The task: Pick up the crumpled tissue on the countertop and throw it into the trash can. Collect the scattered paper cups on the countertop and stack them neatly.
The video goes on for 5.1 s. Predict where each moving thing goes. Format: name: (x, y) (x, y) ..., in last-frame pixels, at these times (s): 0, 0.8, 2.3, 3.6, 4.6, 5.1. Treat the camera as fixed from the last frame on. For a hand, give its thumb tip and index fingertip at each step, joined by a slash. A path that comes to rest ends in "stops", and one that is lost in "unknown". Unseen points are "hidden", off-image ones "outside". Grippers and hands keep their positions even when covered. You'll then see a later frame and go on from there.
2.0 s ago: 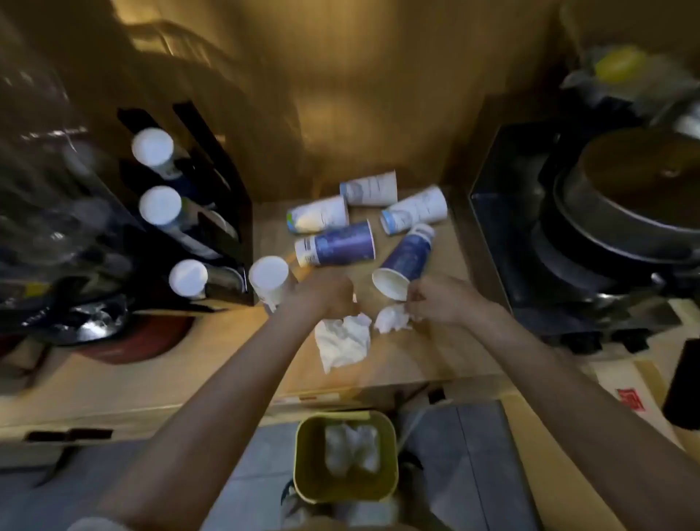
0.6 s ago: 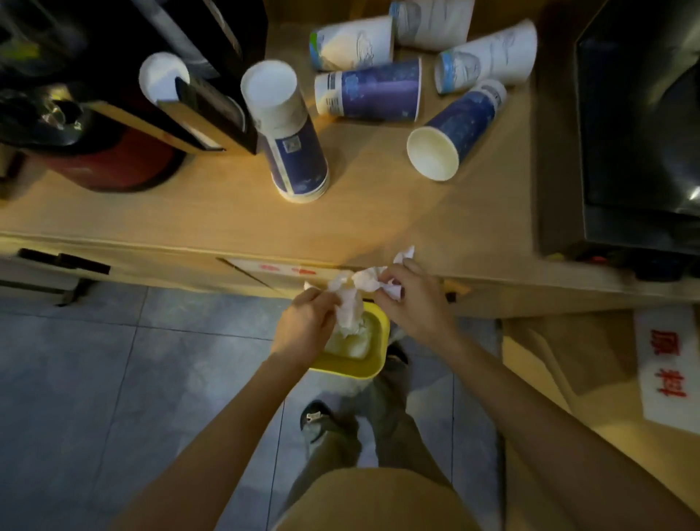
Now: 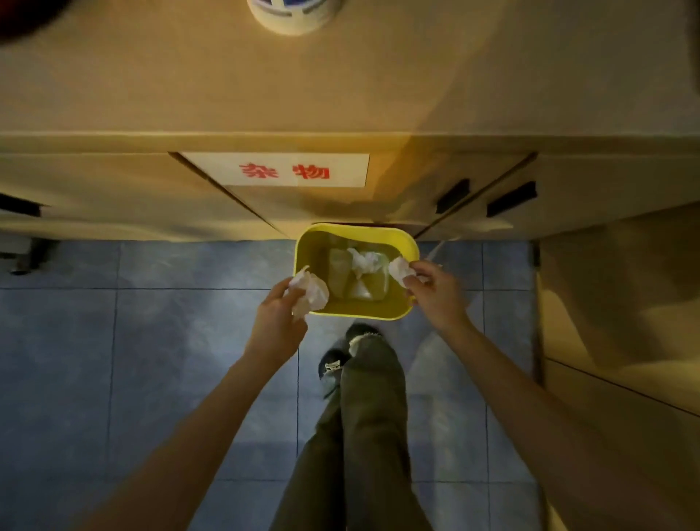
large crumpled white tissue: (310, 291) (342, 290) hidden hidden hidden hidden
small crumpled white tissue: (401, 270) (364, 282) hidden hidden hidden hidden
left hand: (298, 320)/(305, 290) (341, 284)/(336, 278) outside outside outside outside
right hand: (407, 277)/(404, 269) (375, 276)/(374, 271) outside outside outside outside

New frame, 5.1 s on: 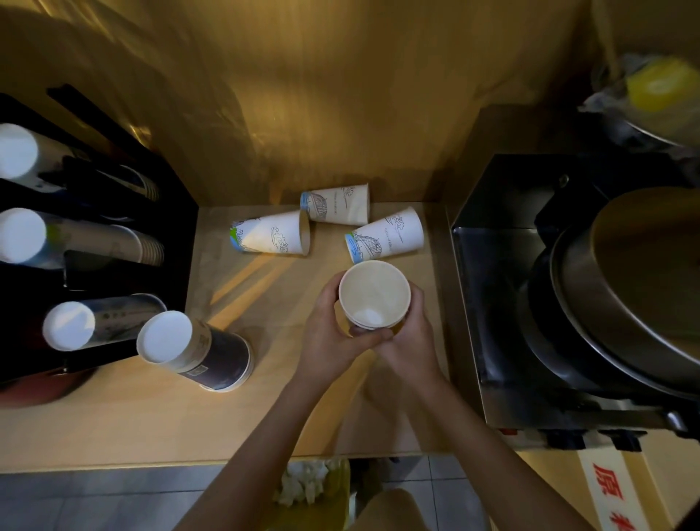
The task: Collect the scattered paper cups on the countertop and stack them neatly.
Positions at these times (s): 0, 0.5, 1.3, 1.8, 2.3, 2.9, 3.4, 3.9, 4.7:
white printed paper cup: (271, 233) (271, 233) (275, 235) (310, 214) (317, 242) (316, 261) (316, 264) (318, 264) (312, 259)
white printed paper cup: (386, 237) (386, 237) (385, 236) (388, 200) (342, 164) (317, 236) (320, 240) (320, 240) hidden
white printed paper cup: (336, 205) (336, 205) (336, 205) (336, 205) (336, 205) (336, 205) (336, 205) (348, 201) (309, 203)
left hand: (394, 333)/(356, 271) (338, 265)/(315, 239) (280, 253)/(278, 212) (313, 244)/(288, 204) (338, 269)/(305, 225) (339, 268)/(303, 232) stops
right hand: (348, 333)/(390, 280) (420, 281)/(417, 262) (391, 222)/(392, 237) (395, 183)/(409, 193) (343, 184)/(380, 135) (326, 253)/(328, 214) (357, 195)/(352, 231) (365, 186)/(360, 201) (311, 237)/(324, 171)

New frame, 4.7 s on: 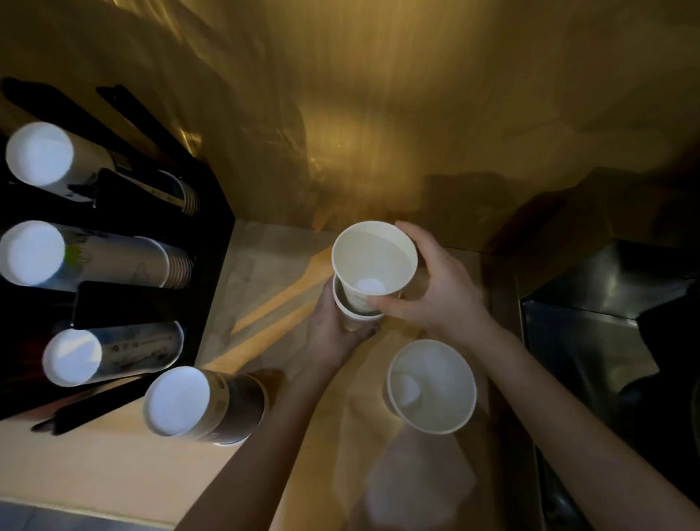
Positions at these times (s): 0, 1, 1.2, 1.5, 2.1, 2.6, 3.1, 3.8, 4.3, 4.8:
blue paper cup: (431, 386) (411, 385) (428, 374) (426, 392) (438, 419) stops
blue paper cup: hidden hidden (405, 400) (406, 421) (405, 426) stops
white printed paper cup: (354, 311) (338, 367) (335, 399) (336, 428) (330, 422) stops
white printed paper cup: (373, 263) (343, 335) (340, 368) (344, 401) (335, 410) stops
stack of blue paper cups: (206, 405) (206, 405) (206, 405) (206, 405) (206, 405) (206, 405) (213, 417) (253, 304) (209, 393) (237, 422)
left hand: (383, 329)/(345, 271) (362, 375)/(319, 316) (361, 405)/(315, 343) (366, 433)/(318, 365) (330, 446)/(300, 384) (191, 484)/(188, 477) (182, 433)/(207, 428) (124, 324)/(97, 234) (207, 412)/(184, 308) (254, 525)/(209, 341)
right hand: (365, 299)/(391, 220) (386, 435)/(406, 327) (402, 417)/(424, 322) (404, 434)/(419, 334) (396, 423)/(428, 320) (143, 472)/(180, 358) (171, 431)/(212, 351) (250, 476)/(299, 381) (261, 411)/(313, 329) (194, 446)/(288, 297)

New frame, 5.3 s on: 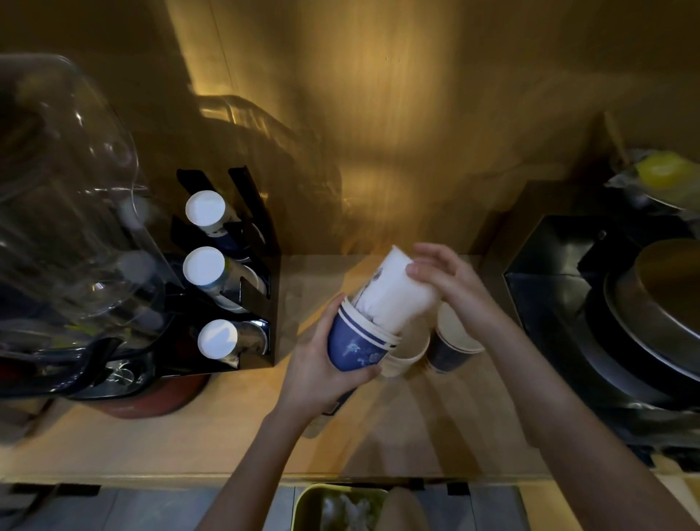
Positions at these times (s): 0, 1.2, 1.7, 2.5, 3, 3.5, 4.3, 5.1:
stack of blue paper cups: (354, 348) (344, 381) (344, 383) (392, 384) (384, 390) (373, 403) (330, 412) (337, 401)
white printed paper cup: (395, 292) (394, 332) (393, 329) (408, 341) (408, 341) (408, 341) (408, 341) hidden
white printed paper cup: hidden (356, 349) (356, 352) (415, 337) (406, 347) (404, 343) (415, 307) (396, 326)
left hand: (383, 372)/(346, 293) (370, 401)/(325, 331) (374, 405)/(327, 330) (430, 399)/(391, 315) (429, 415)/(386, 325) (417, 414)/(382, 326) (357, 393)/(321, 336) (358, 375)/(329, 330)
right hand: (406, 266)/(408, 244) (379, 347)/(404, 301) (376, 347)/(399, 294) (407, 353)/(414, 313) (404, 354)/(412, 319) (412, 354)/(406, 319) (403, 305)/(431, 256) (395, 353)/(402, 288)

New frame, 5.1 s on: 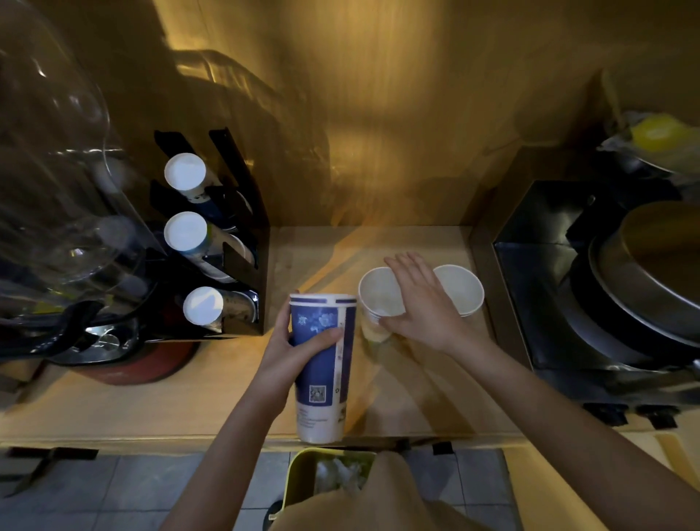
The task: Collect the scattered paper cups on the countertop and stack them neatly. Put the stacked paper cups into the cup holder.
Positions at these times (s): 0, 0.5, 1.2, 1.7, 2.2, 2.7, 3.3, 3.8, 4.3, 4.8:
blue paper cup: hidden hidden (449, 317) (439, 323) (445, 321) (462, 223) (228, 94) (195, 136) (186, 160) (195, 177)
stack of blue paper cups: (322, 365) (409, 301) (483, 256) (454, 286) (458, 288) (425, 213) (143, 110) hidden hidden hidden
left hand: (340, 336)/(313, 295) (424, 272)/(397, 239) (504, 277)/(464, 214) (465, 308)/(430, 259) (468, 321)/(460, 251) (452, 243)/(410, 160) (160, 124)/(147, 114) (142, 147)/(172, 155) (198, 171)/(181, 153) (202, 168)/(187, 160)
right hand: (379, 317)/(386, 253) (439, 312)/(434, 284) (454, 300)/(488, 242) (446, 329)/(463, 282) (470, 312)/(439, 327) (466, 210)/(429, 222) (190, 122)/(207, 90) (179, 166)/(197, 115) (202, 198)/(220, 170) (294, 185)/(288, 193)

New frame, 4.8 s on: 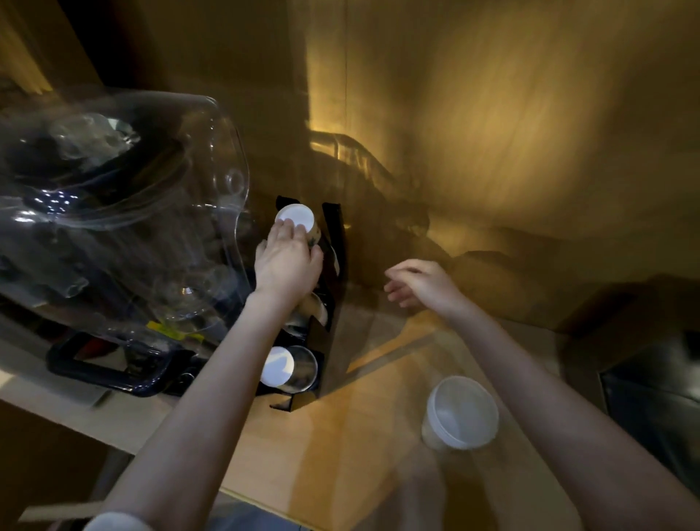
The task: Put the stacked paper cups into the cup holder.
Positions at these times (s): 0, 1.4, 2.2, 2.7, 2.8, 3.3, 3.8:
white printed paper cup: (446, 425) (433, 354) (264, 336) (257, 368) (259, 373) (280, 365) (279, 364)
white printed paper cup: (464, 412) (390, 398) hidden hidden hidden hidden hidden
left hand: (311, 243)/(298, 229) (441, 418)/(379, 363) (244, 380)/(252, 358) (218, 382)/(237, 361) (226, 377)/(230, 360) (271, 372)/(260, 358) (270, 372)/(264, 378)
right hand: (391, 273)/(382, 278) (434, 372)/(424, 355) (255, 385)/(278, 320) (260, 400)/(282, 347) (263, 398)/(286, 347) (305, 390)/(300, 350) (361, 343)/(357, 332)

